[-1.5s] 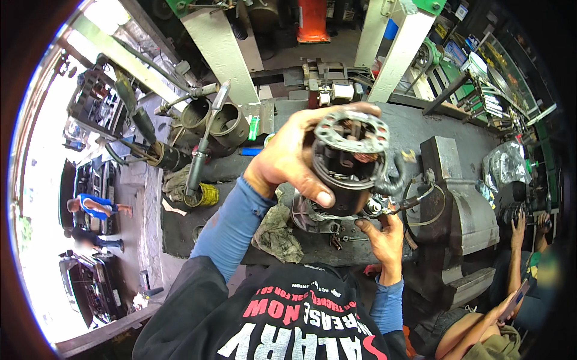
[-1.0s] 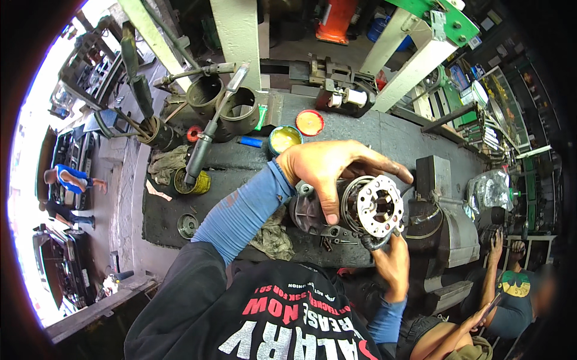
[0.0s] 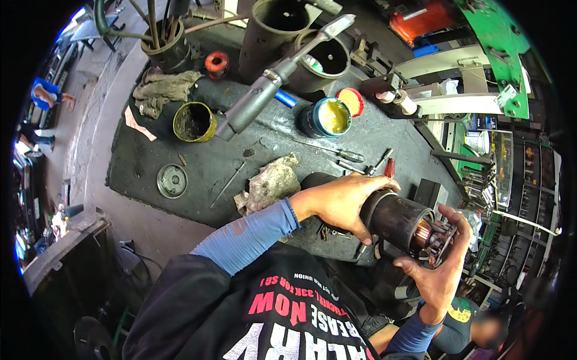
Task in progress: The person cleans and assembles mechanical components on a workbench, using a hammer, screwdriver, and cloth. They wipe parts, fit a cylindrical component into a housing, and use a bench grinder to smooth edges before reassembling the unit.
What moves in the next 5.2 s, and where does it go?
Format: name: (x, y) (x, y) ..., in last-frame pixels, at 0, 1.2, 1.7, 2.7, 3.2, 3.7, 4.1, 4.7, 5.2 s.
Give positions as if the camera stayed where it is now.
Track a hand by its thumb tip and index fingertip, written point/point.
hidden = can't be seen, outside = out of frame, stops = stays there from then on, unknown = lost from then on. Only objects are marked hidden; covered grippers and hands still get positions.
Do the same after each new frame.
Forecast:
cylindrical motor housing with perforated brush plate: (410, 227) (406, 229) (411, 225) (424, 239) (421, 243) (417, 242) stops
left hand: (362, 240)/(396, 189) (367, 245)/(409, 192) (369, 243)/(404, 189) (403, 256)/(425, 234) (401, 261)/(421, 241) (389, 259)/(416, 239) (396, 264)/(416, 239) (394, 261)/(417, 241) (391, 258)/(416, 239)
right hand: (399, 257)/(451, 212) (399, 257)/(441, 217) (403, 266)/(449, 219) (412, 261)/(433, 237) (406, 272)/(429, 243) (404, 267)/(423, 244) (400, 269)/(417, 241) (401, 268)/(415, 246) (401, 263)/(415, 242)

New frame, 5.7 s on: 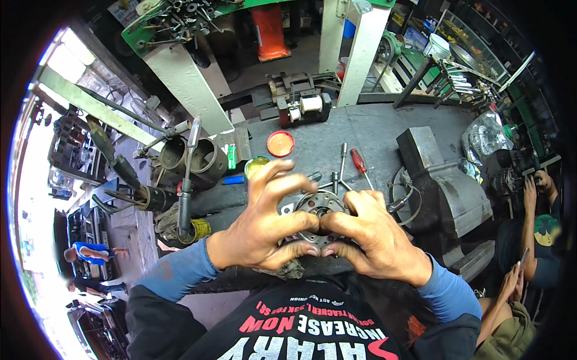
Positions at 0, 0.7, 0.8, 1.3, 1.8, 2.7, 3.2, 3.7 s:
cylindrical motor housing with perforated brush plate: (319, 221) (325, 221) (328, 222) (339, 223) (344, 222) (322, 217) (322, 222) (317, 221)
left hand: (313, 250)/(311, 223) (322, 253)/(344, 193) (323, 253)/(347, 192) (330, 251)/(356, 197) (335, 250)/(357, 196) (331, 244)/(342, 160) (330, 249)/(345, 168) (330, 250)/(342, 168)
right hand: (326, 253)/(325, 230) (334, 254)/(330, 230) (335, 255)/(331, 230) (340, 254)/(342, 227) (343, 246)/(344, 224) (342, 222)/(325, 201) (349, 225)/(322, 198) (345, 223)/(324, 198)

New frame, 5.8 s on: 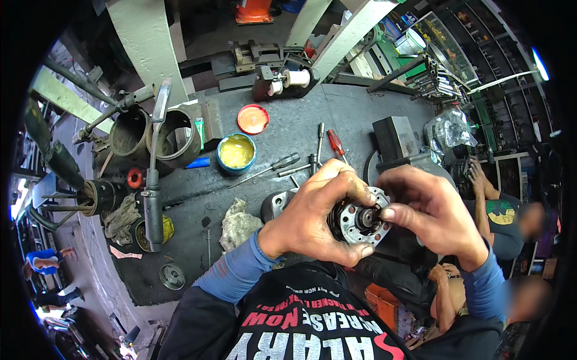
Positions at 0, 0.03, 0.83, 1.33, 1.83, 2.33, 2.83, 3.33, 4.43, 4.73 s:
cylindrical motor housing with perforated brush plate: (360, 219) (360, 218) hidden hidden (372, 206) (362, 216) (361, 219) (356, 220) (359, 217) (360, 215)
left hand: (361, 248)/(368, 202) (361, 248)/(367, 202) (389, 232)/(387, 189) (390, 231)/(388, 190) (379, 248)/(378, 197) (363, 246)/(368, 202) (363, 247)/(368, 208) (360, 244)/(370, 203) (363, 244)/(373, 198) (365, 242)/(373, 196)
right hand: (388, 213)/(388, 184) (389, 213)/(390, 178) (390, 215)/(385, 184) (388, 215)/(381, 184) (384, 222)/(377, 188) (372, 241)/(364, 222) (378, 238)/(368, 225) (378, 214)/(385, 192) (382, 213)/(387, 195) (382, 209)/(387, 191)

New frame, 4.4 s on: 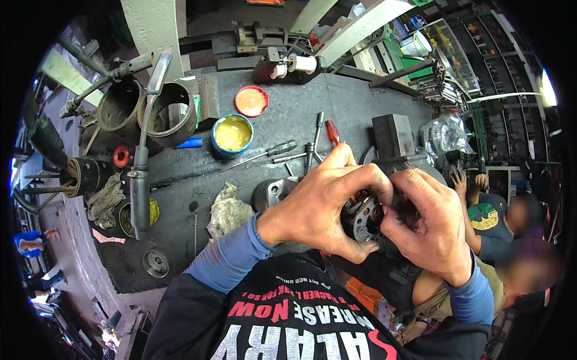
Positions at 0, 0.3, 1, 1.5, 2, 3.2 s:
cylindrical motor housing with perforated brush plate: (364, 218) (365, 216) (363, 217) (363, 218) (364, 218) (352, 209)
left hand: (365, 245)/(381, 200) (366, 243)/(381, 197) (365, 245)/(381, 200) (365, 245)/(381, 202) (365, 247)/(380, 205) (349, 243)/(349, 172)
right hand: (387, 215)/(396, 198) (388, 211)/(396, 193) (385, 217)/(395, 196) (382, 215)/(394, 199) (384, 214)/(393, 195) (398, 242)/(402, 218)

